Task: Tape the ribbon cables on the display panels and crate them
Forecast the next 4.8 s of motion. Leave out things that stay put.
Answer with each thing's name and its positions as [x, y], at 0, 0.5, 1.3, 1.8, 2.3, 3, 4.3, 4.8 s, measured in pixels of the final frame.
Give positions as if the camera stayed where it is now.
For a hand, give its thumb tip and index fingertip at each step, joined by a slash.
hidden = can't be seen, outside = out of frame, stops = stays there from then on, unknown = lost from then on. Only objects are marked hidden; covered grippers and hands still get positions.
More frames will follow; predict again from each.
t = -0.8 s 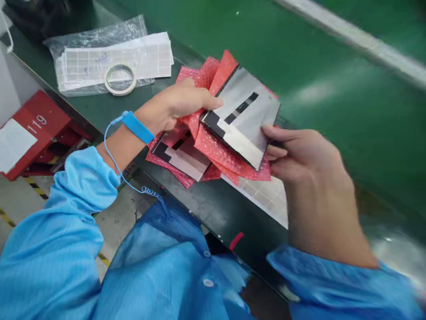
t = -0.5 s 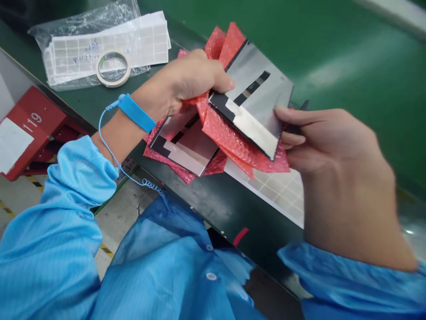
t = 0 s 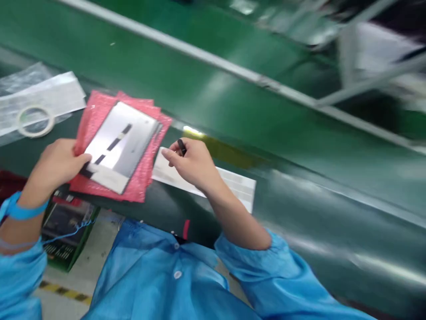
black tweezers: [182, 147] [299, 197] [348, 138] [338, 139] [329, 138] [402, 139] outside outside
small yellow tape piece: hidden hidden [290, 151] [290, 151] [290, 151] hidden outside outside
left hand: [90, 154]/[86, 157] [251, 204]/[249, 211] [278, 157]/[277, 148] [278, 159]/[277, 148] [280, 159]/[279, 148] [286, 137]/[274, 134] outside outside
right hand: [166, 150]/[178, 157] [360, 191]/[304, 198] [353, 128]/[324, 140] [339, 129]/[317, 141] [323, 125]/[307, 140] outside/[369, 140] outside outside

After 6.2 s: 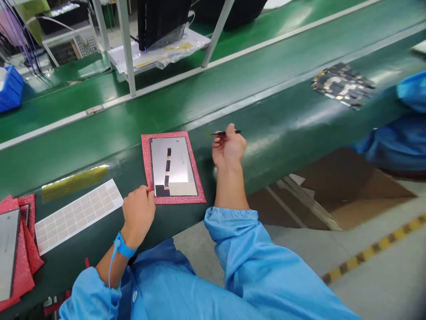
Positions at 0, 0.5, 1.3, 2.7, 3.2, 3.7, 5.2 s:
display panel on red bubble wrap: [172, 166] [163, 174] [167, 174] [164, 178] [163, 178] [163, 175] [140, 183]
black tweezers: [226, 133] [170, 180] [171, 178] [175, 179] [176, 178] hidden [115, 194]
small yellow tape piece: [211, 134] [159, 198] [162, 198] [163, 199] [167, 202] [163, 204] hidden
left hand: [154, 190]/[154, 192] [146, 211]/[143, 195] [157, 209]/[154, 189] [158, 212]/[154, 192] [157, 211]/[162, 199] [156, 215]/[167, 198] [115, 222]/[109, 211]
right hand: [230, 123]/[226, 133] [163, 175]/[173, 178] stops

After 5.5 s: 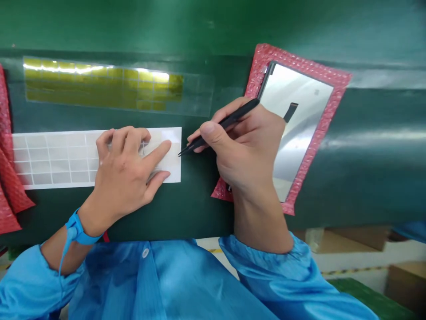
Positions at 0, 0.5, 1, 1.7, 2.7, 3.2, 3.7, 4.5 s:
display panel on red bubble wrap: [293, 127] [293, 127] [293, 127] [335, 116] [331, 123] [332, 122] [328, 122] [333, 118]
black tweezers: [219, 127] [213, 126] [292, 117] [359, 151] [339, 150] [340, 150] [337, 150] [368, 150]
small grey tape patch: [173, 156] [175, 157] [212, 160] [278, 179] [272, 177] [272, 176] [273, 177] [272, 173]
left hand: [164, 171]/[167, 146] [165, 172]/[169, 147] [162, 169]/[166, 146] [245, 183]/[255, 172] [246, 184]/[263, 180] [250, 189]/[270, 181] [251, 189]/[269, 176] [251, 191]/[263, 165]
right hand: [196, 121]/[211, 128] [189, 124]/[205, 127] [292, 101]/[270, 115] [325, 137]/[341, 147] [312, 141]/[338, 149] [313, 138]/[337, 148] [321, 136]/[337, 149] [331, 135]/[361, 145]

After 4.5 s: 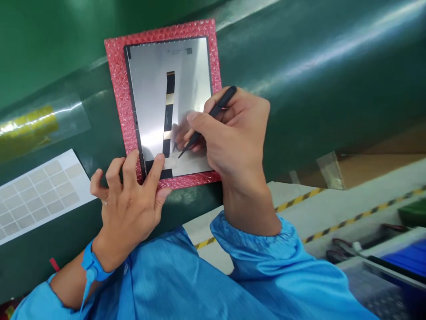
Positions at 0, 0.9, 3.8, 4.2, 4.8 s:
display panel on red bubble wrap: [171, 107] [173, 104] outside outside outside
black tweezers: [208, 122] [222, 112] outside hidden hidden
left hand: [163, 186]/[161, 159] [184, 191]/[175, 157] outside outside outside
right hand: [188, 116]/[205, 117] [193, 104]/[208, 103] outside outside outside

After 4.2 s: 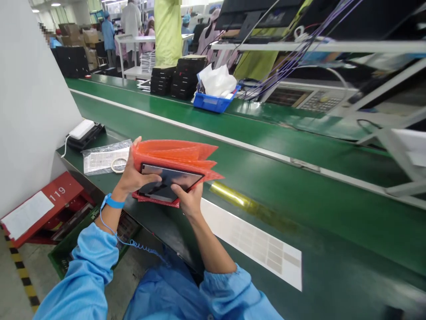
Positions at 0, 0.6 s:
display panel on red bubble wrap: [169, 183] [167, 174]
left hand: [163, 180]/[152, 148] [163, 187]/[156, 173]
right hand: [172, 182]/[177, 174] [170, 179]/[180, 183]

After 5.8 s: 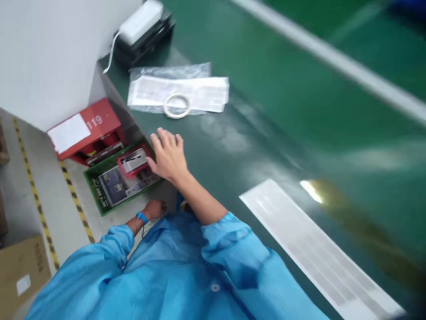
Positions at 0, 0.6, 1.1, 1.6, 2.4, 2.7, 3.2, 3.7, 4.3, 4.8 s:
right hand: [148, 160]/[150, 139] outside outside outside outside outside outside outside outside outside

